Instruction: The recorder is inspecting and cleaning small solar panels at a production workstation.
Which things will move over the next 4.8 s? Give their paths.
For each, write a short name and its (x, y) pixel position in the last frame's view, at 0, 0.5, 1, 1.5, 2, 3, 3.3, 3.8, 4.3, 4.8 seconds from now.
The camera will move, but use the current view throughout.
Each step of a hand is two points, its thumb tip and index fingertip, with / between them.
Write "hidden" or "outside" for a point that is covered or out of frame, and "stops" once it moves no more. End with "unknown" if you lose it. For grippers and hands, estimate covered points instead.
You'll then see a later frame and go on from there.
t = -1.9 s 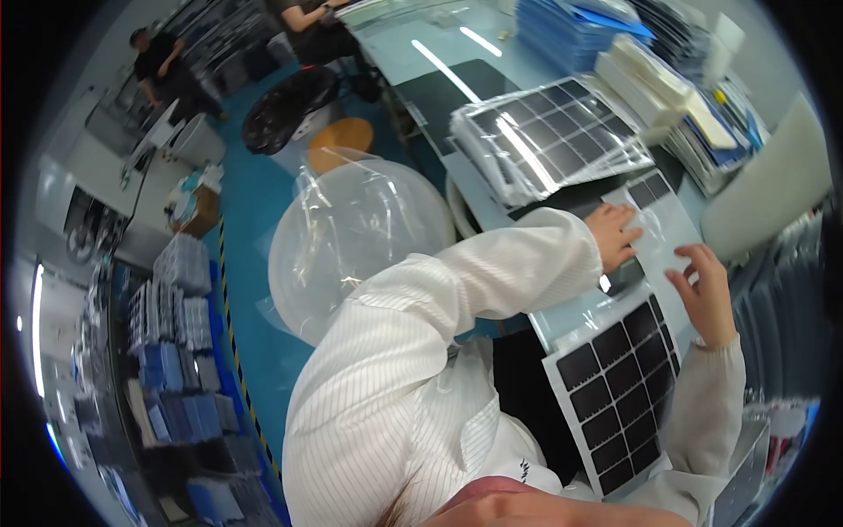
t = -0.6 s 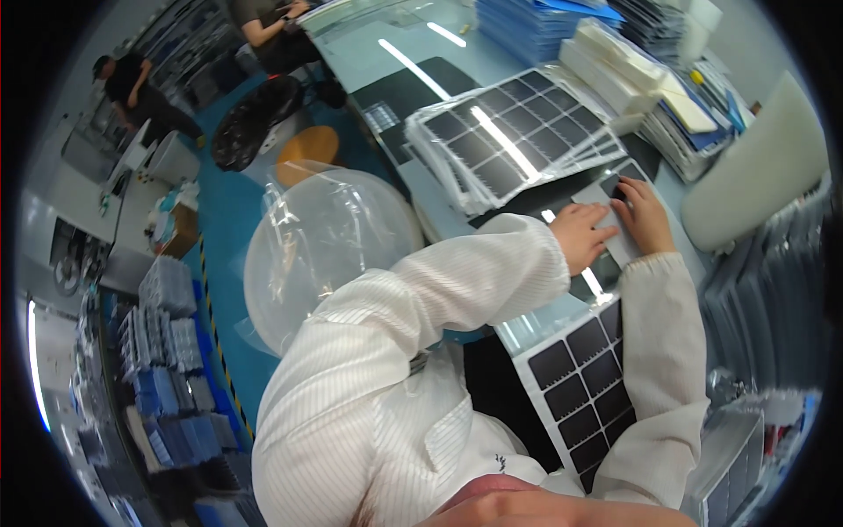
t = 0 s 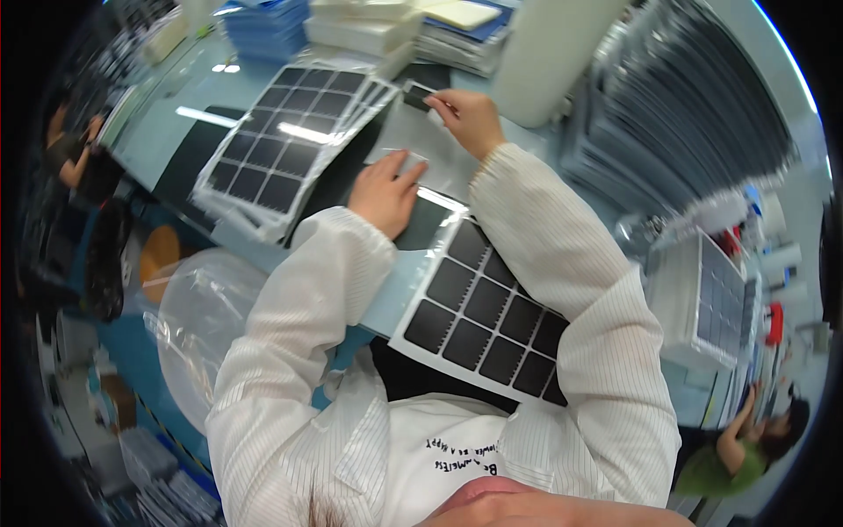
small dark square panel: (419, 99) (602, 215) (599, 311) (595, 309) (591, 308) (600, 315) stops
white wiping cloth: hidden hidden (637, 294) (637, 294) (637, 294) (637, 294) (637, 308) (630, 296) (620, 301) (637, 310)
left hand: (414, 189)/(424, 163) (392, 179)/(396, 156) (387, 170)/(391, 147) (383, 163)/(381, 145) (381, 164)/(378, 153) (405, 240)/(386, 249) (411, 257)/(394, 260) (404, 252)/(386, 255) (405, 252)/(387, 257) (415, 253)/(394, 255)
right hand: (434, 104)/(437, 101) (631, 234)/(622, 227) (604, 334)/(612, 326) (598, 333)/(607, 324) (596, 334)/(604, 325) (581, 353)/(595, 333) (621, 349)/(627, 350) (617, 337)/(620, 320) (597, 338)/(596, 314) (626, 348)/(633, 331)

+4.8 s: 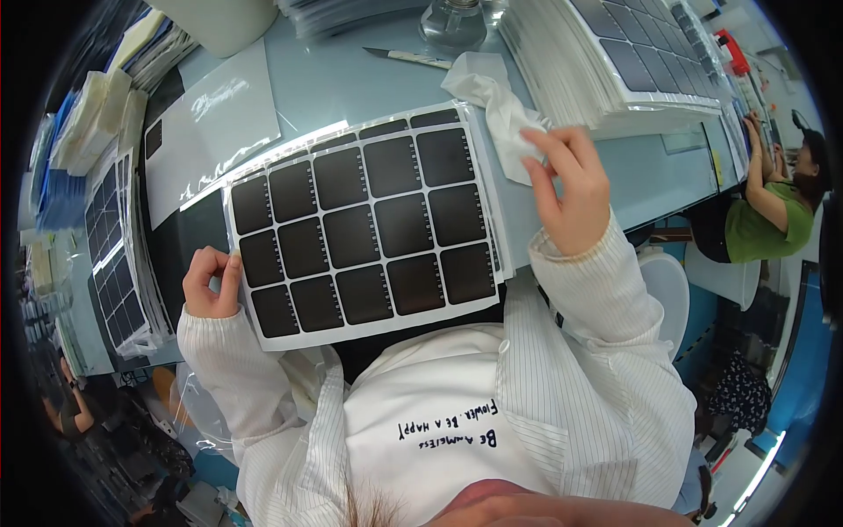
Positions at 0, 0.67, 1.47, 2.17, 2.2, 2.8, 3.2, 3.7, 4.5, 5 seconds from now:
small dark square panel: (445, 155) (453, 156) (429, 144) (549, 104) (549, 104) (476, 145) (445, 160) (453, 149) stops
white sheet of dark panels: (352, 237) (363, 234) (349, 235) (368, 221) (368, 223) (366, 247) (359, 248) (366, 235) stops
white-handled craft knife: (408, 57) (408, 57) (408, 57) (408, 57) (408, 57) (408, 57) (408, 57) (417, 46) (310, 356) (305, 352)
left hand: (235, 255)/(226, 272) (244, 253)/(223, 260) (223, 271)/(218, 286) (192, 310)/(194, 319) (191, 311)/(193, 320) (226, 294)/(223, 311) (244, 280)/(241, 294) (257, 348)/(264, 351) (306, 356)/(314, 352) (307, 352)/(316, 349)
right hand: (541, 163)/(532, 137) (500, 222)/(493, 196) (484, 178)/(485, 187) (577, 183)/(580, 194) (578, 185)/(581, 196) (521, 193)/(525, 203) (496, 169)/(503, 164) (440, 48)/(437, 39) (366, 358)/(344, 339) (342, 356)/(323, 336)

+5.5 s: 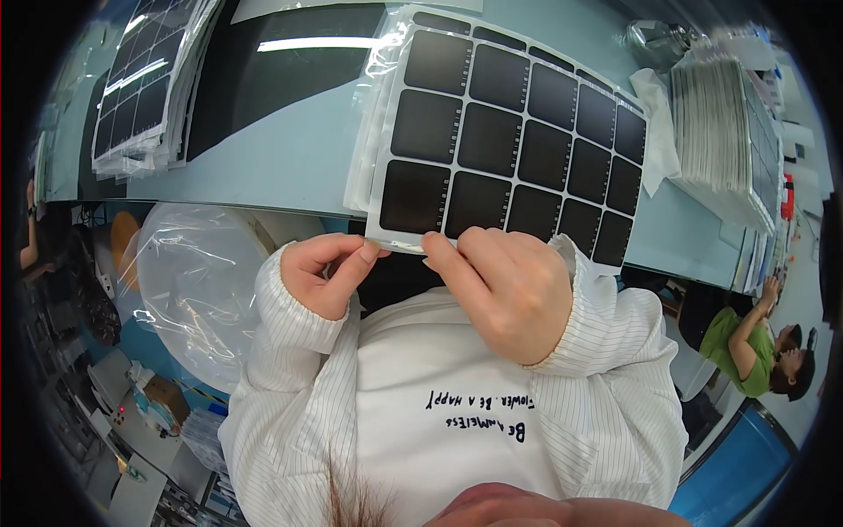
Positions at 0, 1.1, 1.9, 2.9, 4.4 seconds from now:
white-handled craft knife: (416, 248) (526, 260) (617, 275) (609, 29) (609, 29)
thin white edge strip: hidden (439, 252) (483, 257) (520, 293) hidden
left hand: (369, 251)/(379, 252) (362, 247)/(369, 247) (341, 244)/(350, 244) (484, 330)/(508, 325) (331, 155)/(338, 99)
right hand: (447, 270)/(442, 238) (556, 285)/(550, 256) (639, 297)/(637, 276) (541, 354)/(524, 291) (617, 212)/(630, 180)

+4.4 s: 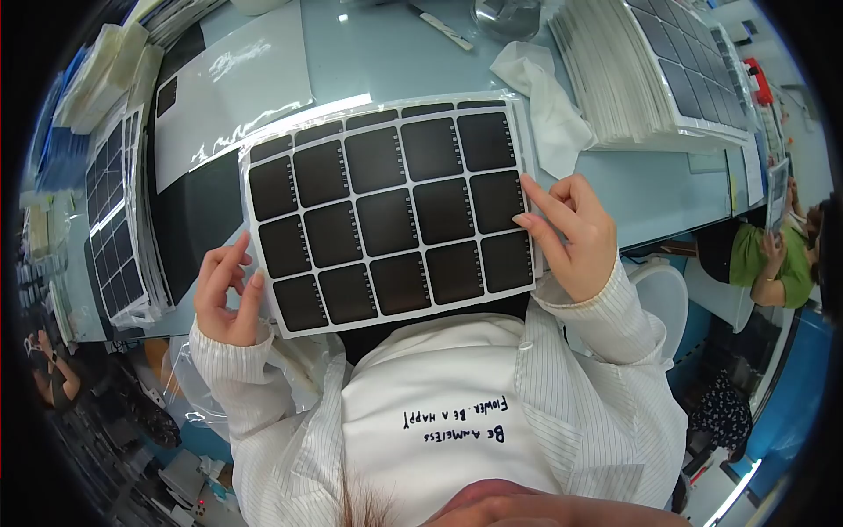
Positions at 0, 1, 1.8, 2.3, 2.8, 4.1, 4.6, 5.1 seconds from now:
small dark square panel: (486, 141) (512, 146) (718, 117) hidden (798, 146) (680, 20) (664, 18) (664, 18)
white sheet of dark panels: (387, 221) (413, 227) (440, 174) (504, 101) (469, 79) (629, 34) (621, 40) (621, 40)
left hand: (258, 278)/(244, 235) (272, 250)/(270, 251) (198, 274)/(195, 283) (149, 235)/(145, 245) (154, 173)/(161, 176) (361, 112)/(349, 106) (391, 158)/(379, 102) (399, 158)/(387, 105)
right hand: (532, 219)/(532, 180) (552, 193)/(543, 184) (679, 185)/(671, 188) (759, 183)/(741, 179) (746, 215)/(735, 204) (704, 49)/(699, 53) (756, 93)/(748, 89) (418, 123)/(400, 98)

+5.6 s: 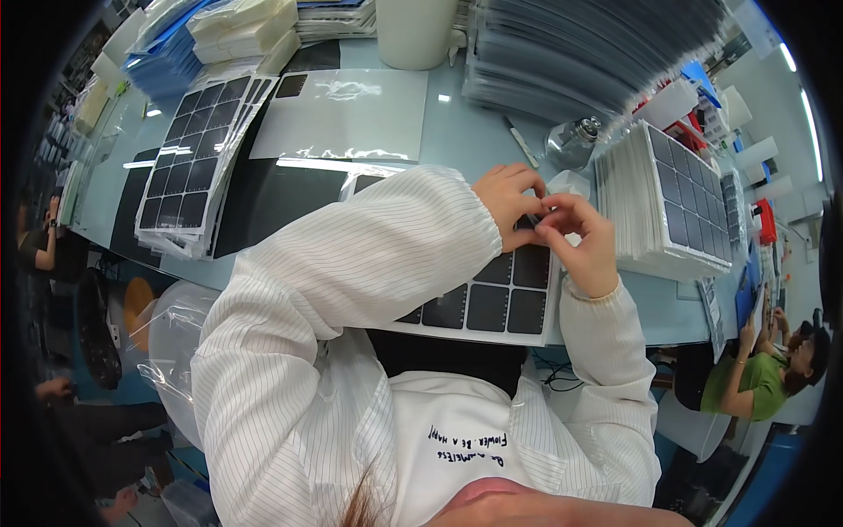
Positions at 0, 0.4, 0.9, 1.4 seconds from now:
clear protective film: (474, 279) (514, 265) (483, 272) (235, 346)
left hand: (537, 235)/(546, 211) (538, 225)/(550, 220) (438, 296)/(449, 290) (147, 349)/(159, 361)
right hand: (551, 222)/(552, 203) (557, 194)/(548, 204) (549, 199)/(548, 215) (556, 195)/(555, 210)

